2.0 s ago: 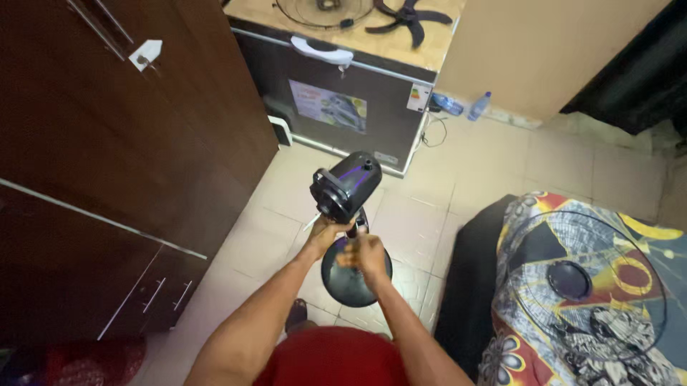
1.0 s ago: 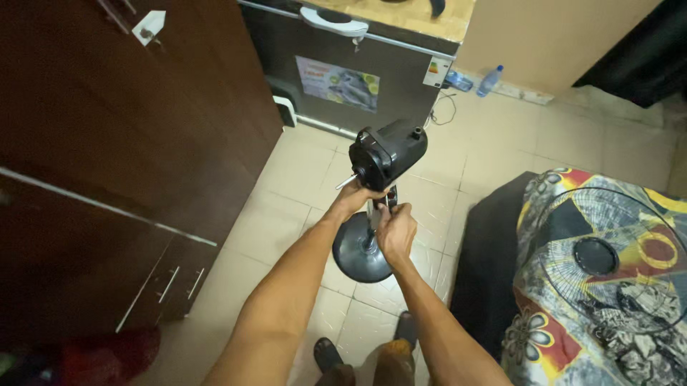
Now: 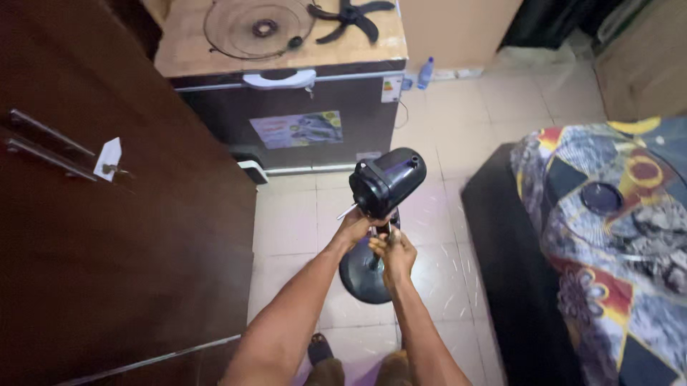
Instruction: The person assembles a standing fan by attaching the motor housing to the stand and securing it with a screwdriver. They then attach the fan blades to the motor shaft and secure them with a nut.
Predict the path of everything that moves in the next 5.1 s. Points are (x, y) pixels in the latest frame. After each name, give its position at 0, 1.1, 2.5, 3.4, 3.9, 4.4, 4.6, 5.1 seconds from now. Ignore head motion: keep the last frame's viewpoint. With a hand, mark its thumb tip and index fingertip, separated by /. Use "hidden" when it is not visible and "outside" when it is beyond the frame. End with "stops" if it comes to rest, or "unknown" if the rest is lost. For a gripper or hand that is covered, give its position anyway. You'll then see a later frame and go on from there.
black fan motor housing: (388, 182) (375, 187) (386, 184) (404, 157) (416, 157) (413, 160) (410, 155) (413, 159)
small screwdriver with yellowish handle: (390, 234) (385, 243) (388, 242) (387, 207) (390, 204) (388, 203) (386, 201) (389, 206)
left hand: (385, 222)/(381, 213) (379, 225)/(371, 212) (384, 226)/(380, 209) (389, 190)/(392, 176) (393, 185)/(399, 179) (390, 190)/(396, 177) stops
right hand: (396, 232)/(386, 231) (392, 237)/(376, 240) (387, 241)/(394, 246) (389, 205)/(388, 212) (394, 202)/(395, 212) (384, 198)/(384, 212) (395, 201)/(377, 200) (388, 202)/(389, 213)

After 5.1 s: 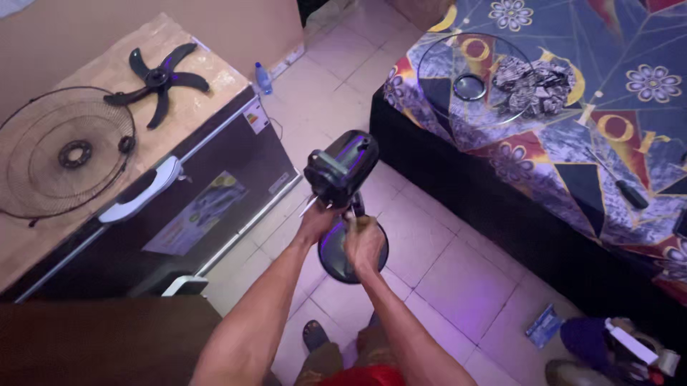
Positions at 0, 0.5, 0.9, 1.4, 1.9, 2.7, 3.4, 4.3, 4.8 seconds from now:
right hand: (351, 219)/(358, 225) (343, 223)/(355, 225) (352, 221)/(353, 228) (349, 221)/(352, 229) (345, 220)/(355, 222) (363, 213)/(345, 225) (359, 214)/(340, 221) (361, 218)/(340, 225) (347, 208)/(343, 216)

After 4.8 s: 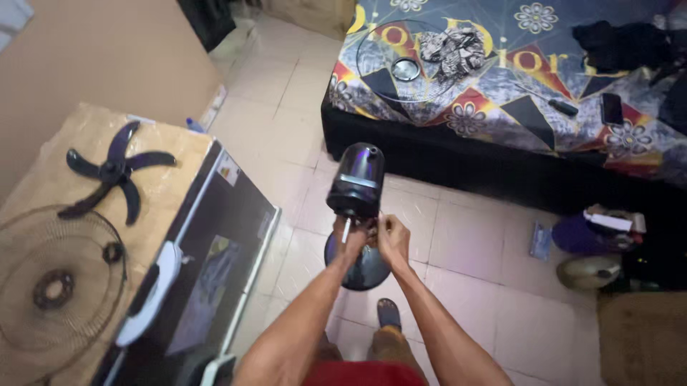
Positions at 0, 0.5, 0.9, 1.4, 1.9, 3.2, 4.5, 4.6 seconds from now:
small screwdriver with yellowish handle: (381, 223) (382, 232) (383, 227) (381, 227) (380, 227) (391, 221) (410, 214) (406, 217)
left hand: (376, 223)/(367, 215) (374, 224)/(361, 214) (375, 214)/(362, 204) (371, 217)/(360, 207) (369, 215)/(360, 206) (378, 214)/(363, 211) (391, 212)/(372, 212) (391, 212)/(371, 210)
right hand: (380, 216)/(378, 225) (387, 221)/(377, 232) (388, 218)/(377, 228) (386, 219)/(376, 232) (385, 220)/(373, 231) (391, 215)/(391, 227) (405, 221)/(410, 218) (406, 215)/(407, 221)

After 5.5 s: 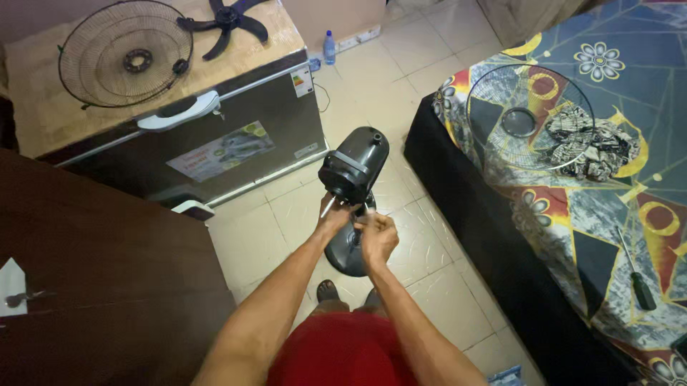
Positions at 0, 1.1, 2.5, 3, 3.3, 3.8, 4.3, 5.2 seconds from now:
black fan motor housing: (354, 164) (355, 164) (339, 164) (336, 164) (336, 165) (346, 156) (391, 134) (404, 118)
small screwdriver with yellowish handle: (367, 216) (369, 217) (362, 217) (368, 217) (363, 215) (367, 212) (383, 187) (378, 163)
left hand: (360, 204)/(350, 193) (360, 204)/(354, 194) (350, 202)/(343, 188) (351, 199)/(338, 186) (352, 202)/(339, 186) (360, 193)/(350, 181) (377, 171)/(375, 159) (382, 147)/(395, 131)
right hand: (371, 214)/(371, 219) (378, 212)/(364, 219) (365, 212)/(355, 222) (373, 208)/(359, 218) (359, 213)/(360, 222) (365, 211)/(363, 216) (374, 188)/(384, 189) (371, 156)/(379, 165)

